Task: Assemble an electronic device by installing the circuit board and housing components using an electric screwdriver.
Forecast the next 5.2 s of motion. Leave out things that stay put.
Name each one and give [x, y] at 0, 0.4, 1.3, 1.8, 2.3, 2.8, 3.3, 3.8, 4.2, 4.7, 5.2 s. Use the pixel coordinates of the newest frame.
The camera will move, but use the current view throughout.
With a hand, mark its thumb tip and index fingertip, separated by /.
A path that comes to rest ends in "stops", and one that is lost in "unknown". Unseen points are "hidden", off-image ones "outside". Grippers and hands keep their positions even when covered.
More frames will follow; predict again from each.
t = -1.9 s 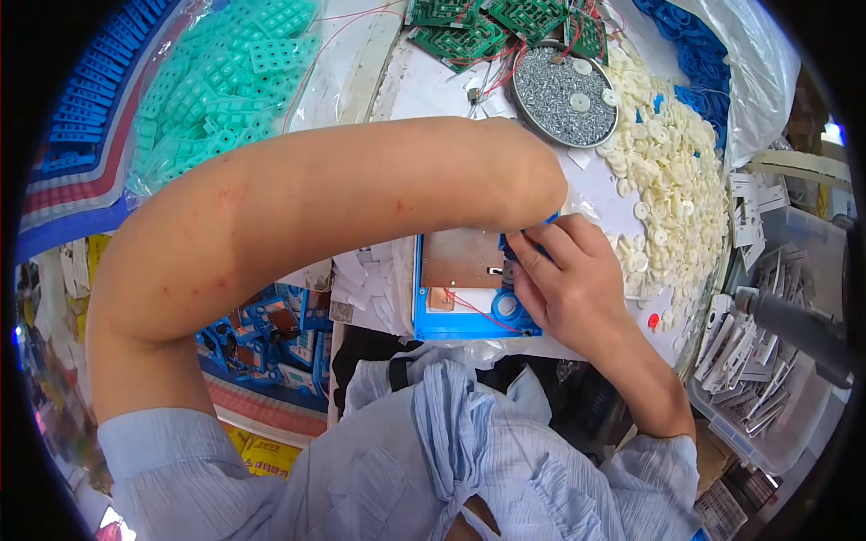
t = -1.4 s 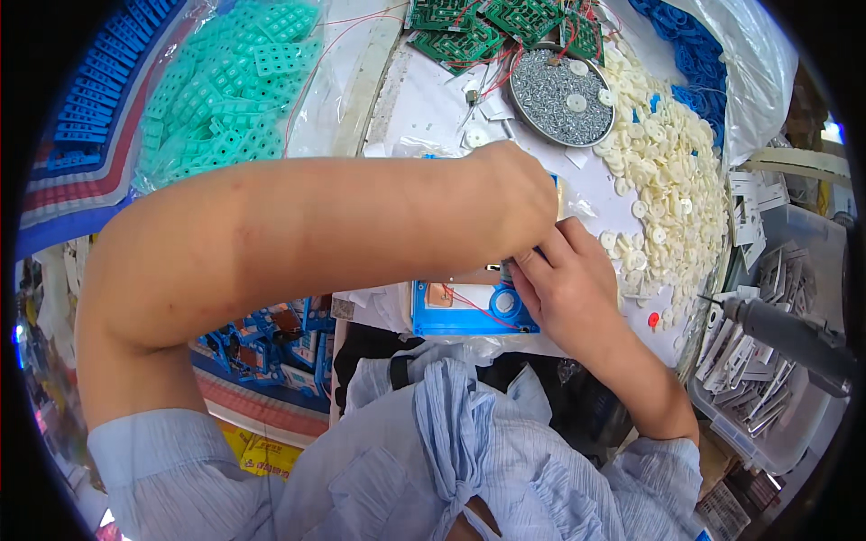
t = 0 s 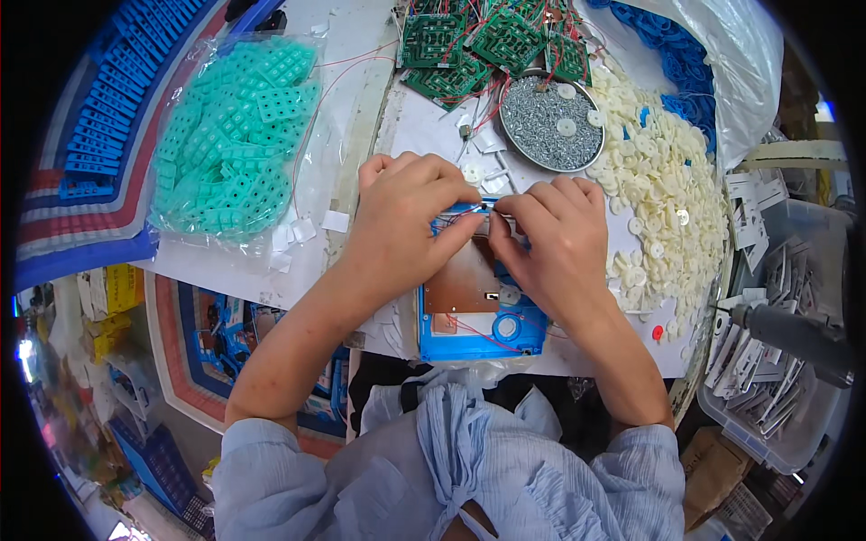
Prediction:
black plastic module: hidden hidden hidden hidden hidden outside [553, 200] [494, 259] [502, 254] [501, 284] [503, 291]
left hand: [471, 218]/[469, 202] [464, 232]/[463, 225] [463, 248]/[472, 237] [464, 248]/[473, 240] [465, 272]/[470, 261] [462, 266]/[468, 255] [437, 233]/[441, 223] [442, 248]/[445, 240] [452, 261]/[459, 250] [454, 262]/[457, 252] [449, 272]/[455, 261]
right hand: [500, 221]/[510, 216] [496, 254]/[492, 217] [521, 295]/[510, 233] [569, 288]/[568, 220] outside outside [581, 180]/[543, 172] [501, 262]/[497, 264] [522, 292]/[530, 220] [529, 308]/[524, 257] [525, 311]/[522, 260]

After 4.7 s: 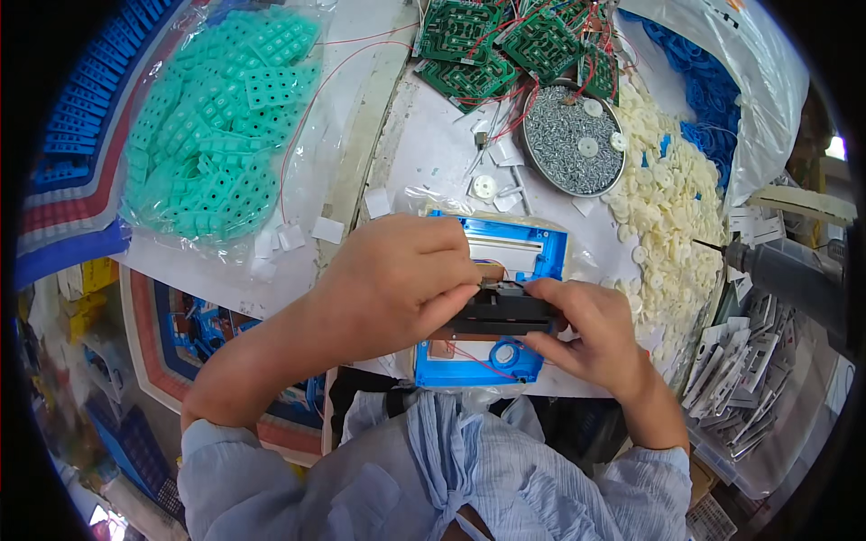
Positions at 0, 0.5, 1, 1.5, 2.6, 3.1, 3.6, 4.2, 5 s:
gray electric screwdriver: [801, 287] [801, 287] [801, 287] [801, 287] [801, 287] [801, 287] [801, 287] [801, 287] [682, 440]
black plastic module: [503, 311] [504, 318] [526, 322] [532, 323] [517, 322] [488, 331] [495, 340] [481, 324] [508, 312]
left hand: [459, 290]/[465, 282] [452, 300]/[460, 289] [460, 322]/[473, 289] [459, 318]/[460, 294] [430, 333]/[431, 319] [437, 329]/[433, 320] [470, 312]/[465, 299] [583, 153]/[580, 155] [472, 342]/[481, 334]
right hand: [529, 337]/[533, 289] [524, 338]/[529, 290] [525, 342]/[529, 291] [525, 341]/[525, 290] [516, 341]/[484, 318] [518, 345]/[484, 318] [516, 348]/[481, 312] [610, 451]/[641, 395] [659, 535]/[707, 459]

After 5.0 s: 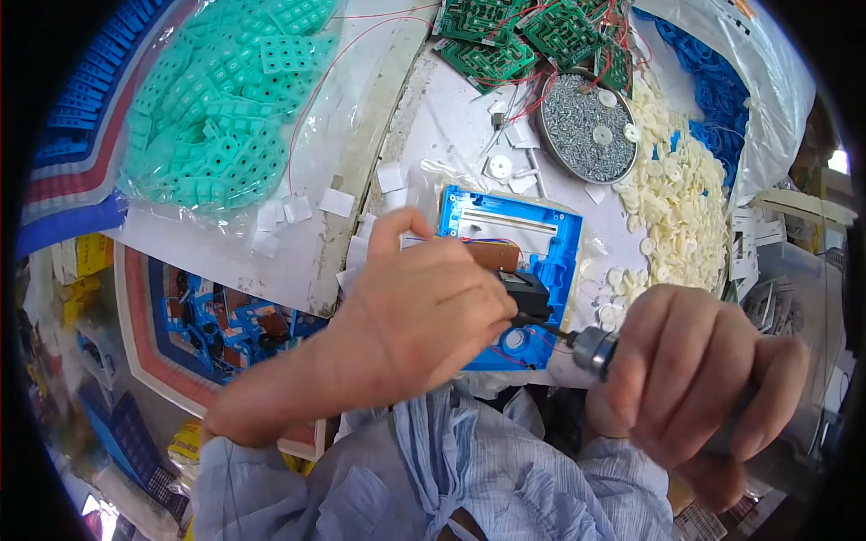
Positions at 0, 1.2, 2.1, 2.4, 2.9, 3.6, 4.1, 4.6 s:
gray electric screwdriver: [717, 413] [658, 410] [779, 373] [791, 363] [782, 358] stops
black plastic module: [521, 295] [501, 309] [505, 305] [505, 305] [506, 278] [515, 228] [516, 228] [553, 232]
left hand: [487, 323]/[499, 314] [456, 340]/[467, 290] [452, 333]/[467, 289] [451, 328]/[465, 289] [466, 306]/[475, 253] [468, 282]/[490, 220] [469, 280]/[495, 221] [565, 143]/[563, 132]
right hand: [698, 512]/[742, 431] [551, 485]/[607, 390] [757, 433]/[819, 276] [781, 380]/[817, 345] [541, 328]/[548, 284] [558, 237]/[558, 191] [555, 262]/[552, 224] [810, 394]/[825, 339]

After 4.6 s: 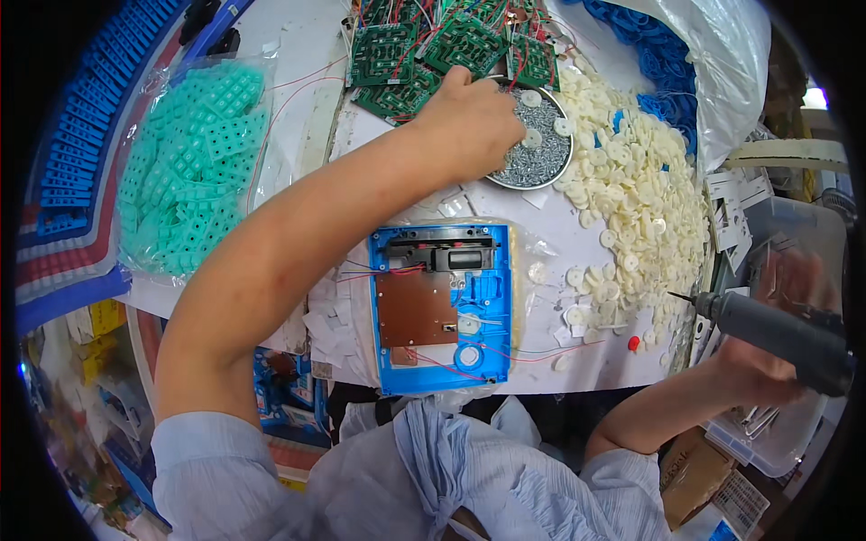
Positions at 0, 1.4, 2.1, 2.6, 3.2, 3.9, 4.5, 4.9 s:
blue housing with brown circuit board: [441, 308] [441, 308] [441, 308] [257, 383] [276, 382] hidden hidden hidden
gray electric screwdriver: [782, 335] [734, 320] [673, 251] [772, 372] stops
black plastic module: [438, 252] [438, 252] [438, 252] [185, 345] hidden hidden hidden hidden
left hand: [498, 155]/[494, 145] [474, 278]/[471, 265] [458, 278]/[459, 246] [195, 375]/[142, 292] [242, 397]/[230, 363] [432, 358]/[452, 335] [432, 376]/[457, 348] [442, 376]/[459, 340]
right hand: [812, 369]/[824, 299] [652, 368]/[678, 246] [484, 240]/[535, 207] [689, 249]/[721, 199] [643, 69]/[653, 66] [470, 366]/[464, 324] [471, 379]/[480, 328] [489, 319]/[487, 299]

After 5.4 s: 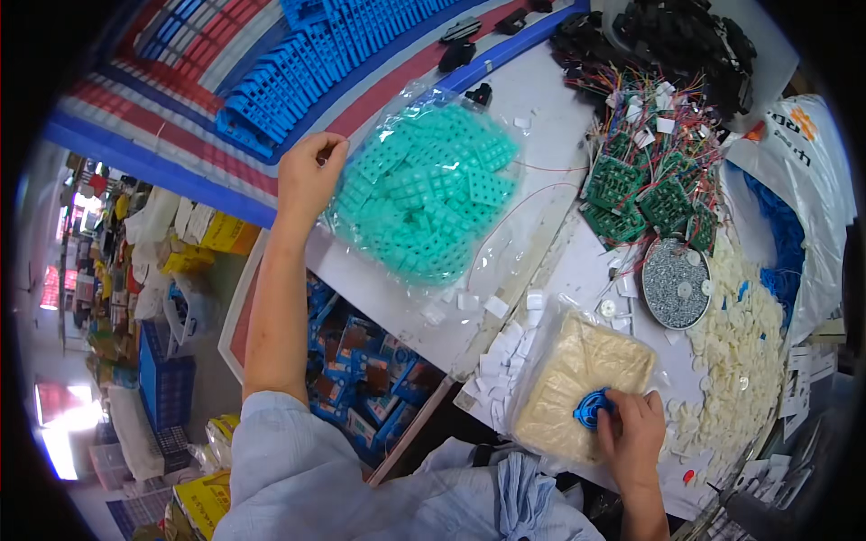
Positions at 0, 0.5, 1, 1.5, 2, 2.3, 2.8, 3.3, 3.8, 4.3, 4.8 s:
stack of blue housing frames: [250, 124] [250, 124] [247, 106] [247, 106] [257, 107] [254, 100] [259, 101] [259, 103] [272, 101] [291, 105] [278, 92]
left hand: [350, 147]/[347, 145] [425, 75]/[414, 74] [296, 81]/[262, 85] [271, 82]/[231, 98] [278, 82]/[248, 87] [281, 78]/[246, 89] [276, 80]/[239, 94] [275, 81]/[234, 100] [288, 85]/[240, 100] [306, 101]/[263, 101] [282, 85]/[242, 92]
right hand: [606, 415]/[613, 396] [610, 422]/[619, 403] [624, 424]/[628, 411] [607, 376]/[606, 362] [611, 372]/[612, 362] [602, 374]/[604, 363] [603, 380]/[604, 367] [597, 392]/[598, 380] [570, 365]/[572, 352] [373, 136]/[370, 114] [379, 157]/[389, 136]

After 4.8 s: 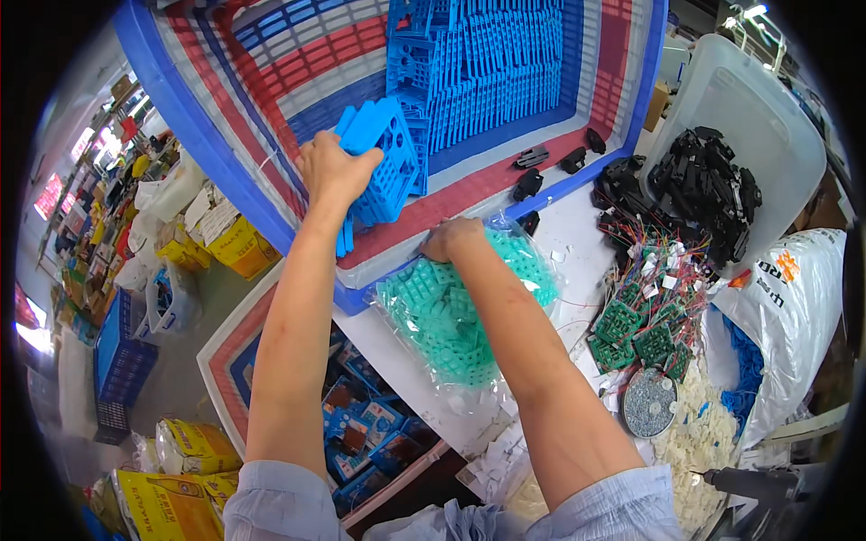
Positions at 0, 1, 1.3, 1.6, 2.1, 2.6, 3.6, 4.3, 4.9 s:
stack of blue housing frames: [372, 165] [396, 174] [443, 206] [460, 234] [401, 238] [411, 243] [460, 265] stops
blue housing frame: hidden [406, 132] [445, 172] [461, 214] [411, 194] [425, 200] [573, 456] [554, 456] [565, 496]
white faceplate: hidden hidden hidden hidden hidden hidden hidden [771, 493] outside
left hand: [371, 155]/[327, 140] [326, 133]/[339, 123] [373, 150]/[390, 138] [403, 157]/[418, 151] [407, 171]/[408, 177] [422, 156]/[417, 160] [557, 442]/[564, 421] [536, 450]/[542, 427] [584, 483]/[594, 471]
right hand: [422, 248]/[431, 229] [457, 179]/[439, 186] [502, 181]/[474, 191] [554, 175]/[488, 191] [465, 219]/[471, 221] [450, 265]/[466, 226] [675, 535]/[680, 525] [754, 517]/[753, 515] [581, 526]/[580, 509]

